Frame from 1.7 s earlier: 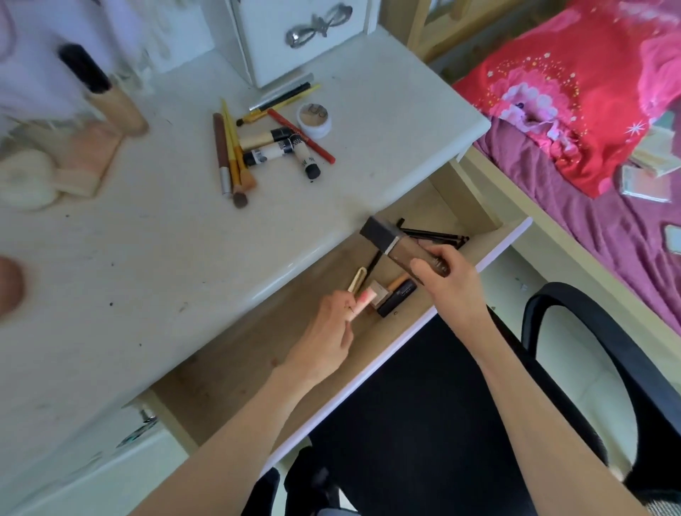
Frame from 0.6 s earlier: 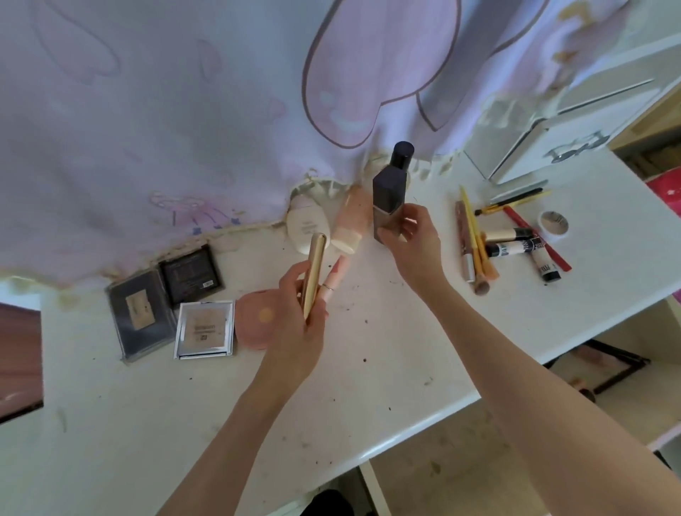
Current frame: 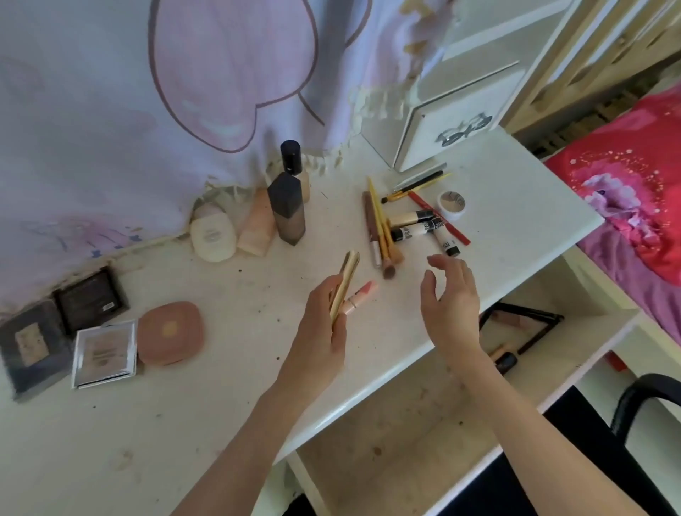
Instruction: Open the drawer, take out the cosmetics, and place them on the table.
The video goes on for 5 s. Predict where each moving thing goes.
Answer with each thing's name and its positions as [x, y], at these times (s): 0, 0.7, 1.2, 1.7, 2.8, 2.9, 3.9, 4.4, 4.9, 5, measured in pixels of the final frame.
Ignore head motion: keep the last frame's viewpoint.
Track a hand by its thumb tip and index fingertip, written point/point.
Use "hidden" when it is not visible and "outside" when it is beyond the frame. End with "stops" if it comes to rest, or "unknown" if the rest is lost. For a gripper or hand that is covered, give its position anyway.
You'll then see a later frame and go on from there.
gold mascara tube: [344, 284] [440, 237] [421, 252] [413, 251] [412, 263] stops
pink lip balm tube: [358, 297] [448, 264] [428, 262] stops
long black makeup pencil: [487, 315] [487, 315] [487, 315] [487, 315] [487, 315] [487, 315] [480, 331] [489, 351] [393, 223] [381, 201]
pair of black eyeliner pencils: [527, 313] [527, 313] [527, 313] [527, 313] [527, 313] [527, 313] [498, 311] [524, 308] [484, 257] [462, 247]
dusty pink lip gloss: [509, 319] [509, 319] [509, 319] [509, 319] [509, 319] [509, 319] [499, 322] [522, 323] [469, 238] [447, 220]
small clear square compact: [507, 374] [507, 374] [507, 374] [507, 374] [507, 374] [507, 374] [484, 358] [486, 375] [407, 267] [391, 246]
left hand: [349, 309]/[341, 271] [432, 265]/[435, 238] [414, 266]/[408, 245] [419, 274]/[411, 263] [495, 387]/[492, 360] [489, 377]/[481, 351] [468, 357]/[454, 337] [469, 375]/[468, 362] [396, 253]/[390, 254] [378, 232]/[373, 230]
right hand: [429, 272]/[429, 257] [455, 298]/[475, 267] [452, 296]/[474, 266] [446, 293]/[450, 281] [566, 354]/[558, 338] [556, 342]/[551, 324] [498, 316]/[507, 311] [518, 330]/[530, 323] [454, 245]/[463, 249] [430, 227]/[437, 229]

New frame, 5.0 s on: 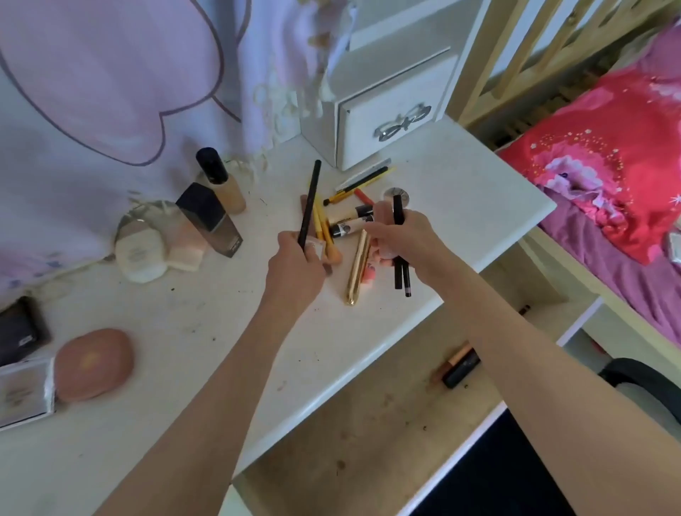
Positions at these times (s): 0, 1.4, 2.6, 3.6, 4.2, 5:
long black makeup pencil: [310, 204] [361, 211] stops
pair of black eyeliner pencils: [400, 245] [379, 229] stops
dusty pink lip gloss: [383, 218] [375, 172] stops
small clear square compact: [316, 251] [312, 244] [101, 445] [69, 447] stops
dark navy lipstick tube: [462, 368] [462, 368] [462, 368] [462, 368] [466, 361] [448, 376]
slim peach concealer tube: [455, 357] [455, 357] [455, 357] hidden [458, 354] [439, 361]
thin black eyebrow pencil: [522, 312] [522, 312] [522, 312] [522, 312] [508, 327] [471, 323]
left hand: [308, 237]/[304, 235] [303, 236]/[301, 228] [124, 443]/[82, 428] [413, 431]/[418, 399] [461, 364]/[446, 350] [445, 376]/[445, 374]
right hand: [364, 227]/[371, 229] [399, 245]/[396, 221] [222, 400]/[239, 346] [455, 373]/[449, 359] [494, 336]/[489, 331] [471, 321]/[462, 317]

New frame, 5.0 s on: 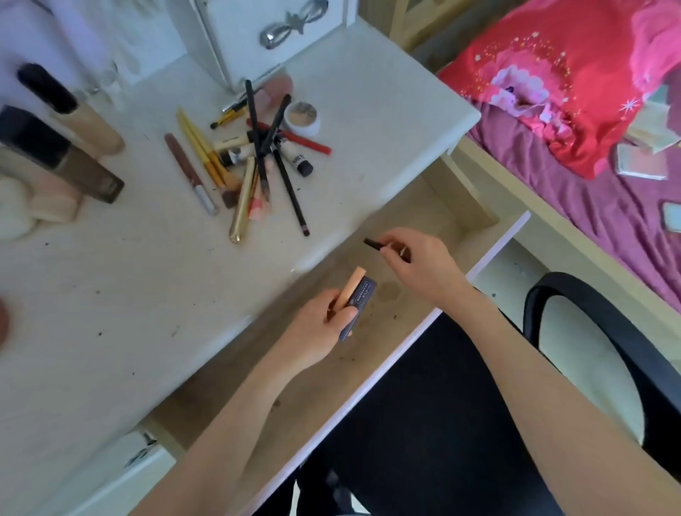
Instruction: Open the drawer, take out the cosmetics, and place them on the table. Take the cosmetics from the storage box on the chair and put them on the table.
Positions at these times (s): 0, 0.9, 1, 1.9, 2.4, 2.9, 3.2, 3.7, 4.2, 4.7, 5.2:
dark navy lipstick tube: [359, 303] [183, 168] [183, 165] [183, 165] [183, 165] [183, 165] [183, 165] [183, 165] [183, 165] [183, 165] hidden
slim peach concealer tube: [348, 289] [176, 180] [177, 177] [174, 181] [174, 181] [174, 181] [174, 181] [174, 181] [174, 181] hidden hidden
thin black eyebrow pencil: [383, 248] [189, 138] [190, 143] [203, 161] [203, 161] [203, 161] [203, 161] [203, 161] [203, 161] hidden hidden
wooden drawer with lilac front: [340, 330] [340, 330] [340, 330] [340, 330] [341, 334] [345, 330] [348, 319] [324, 284] [295, 282] [133, 380] hidden
left hand: [355, 303]/[357, 303] [177, 180]/[156, 175] [177, 186]/[157, 172] [238, 336]/[232, 291] [343, 429]/[341, 381] [316, 415]/[329, 386] [304, 419]/[279, 348] [257, 351]/[218, 293] [239, 339]/[224, 297] outside unknown
right hand: [382, 245]/[376, 243] [198, 146]/[200, 141] [198, 147]/[201, 142] [324, 296]/[319, 261] [382, 363]/[375, 358] [389, 348]/[378, 342] [380, 337]/[363, 345] [338, 272]/[326, 280] [305, 274]/[294, 276] outside unknown

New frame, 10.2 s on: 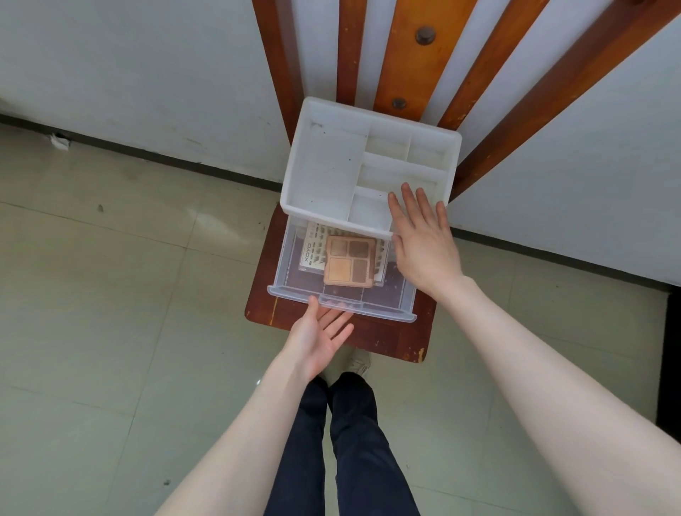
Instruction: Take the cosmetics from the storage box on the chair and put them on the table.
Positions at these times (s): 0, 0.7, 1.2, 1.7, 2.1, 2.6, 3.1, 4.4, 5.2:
clear plastic organizer drawer: [346, 271] [349, 271] [349, 271] [349, 271] [349, 280] [357, 244] [366, 245] hidden hidden
clear false eyelash box: [317, 248] [321, 242] [319, 254] [287, 295] [265, 262] [269, 199] [298, 219] hidden hidden
peach eyeshadow palette: [349, 262] [352, 264] [352, 271] [382, 306] [434, 321] [447, 261] [478, 291] hidden hidden
left hand: [315, 298]/[335, 303] [341, 265]/[301, 240] [334, 263]/[309, 259] [254, 307]/[269, 302] [244, 295]/[257, 286] [262, 235]/[273, 227] [276, 238]/[285, 230] unknown
right hand: [400, 229]/[394, 188] [379, 265]/[384, 259] [357, 274]/[376, 265] [402, 318]/[396, 313] [440, 336]/[423, 328] [437, 281]/[418, 261] [489, 308]/[476, 293] unknown

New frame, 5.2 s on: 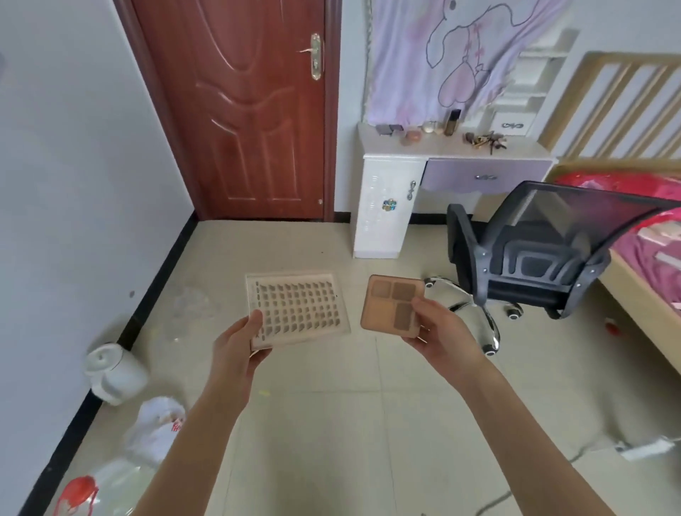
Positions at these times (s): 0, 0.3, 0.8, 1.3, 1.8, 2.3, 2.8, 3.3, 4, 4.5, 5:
clear false eyelash box: [298, 307] [354, 215] [385, 135] [394, 103] [416, 114] [418, 130] [408, 121] [425, 115] [523, 133] [525, 134] [516, 104]
peach eyeshadow palette: [393, 305] [414, 225] [425, 147] [429, 115] [444, 122] [441, 137] [430, 142] stops
left hand: [261, 316]/[271, 314] [324, 229]/[330, 230] [363, 152]/[367, 154] [378, 118]/[381, 118] [400, 122]/[401, 125] [402, 137]/[403, 141] [390, 132]/[394, 132] [408, 126]/[412, 125] [462, 154]/[460, 143] [461, 156]/[459, 145] [456, 120]/[455, 115]
right hand: [410, 301]/[403, 301] [426, 226]/[417, 226] [433, 150]/[429, 151] [437, 120]/[435, 119] [449, 126]/[447, 126] [446, 141]/[443, 142] [436, 145]/[434, 147] [443, 128]/[437, 134] [523, 144]/[522, 142] [527, 142]/[526, 144] [487, 105]/[489, 109]

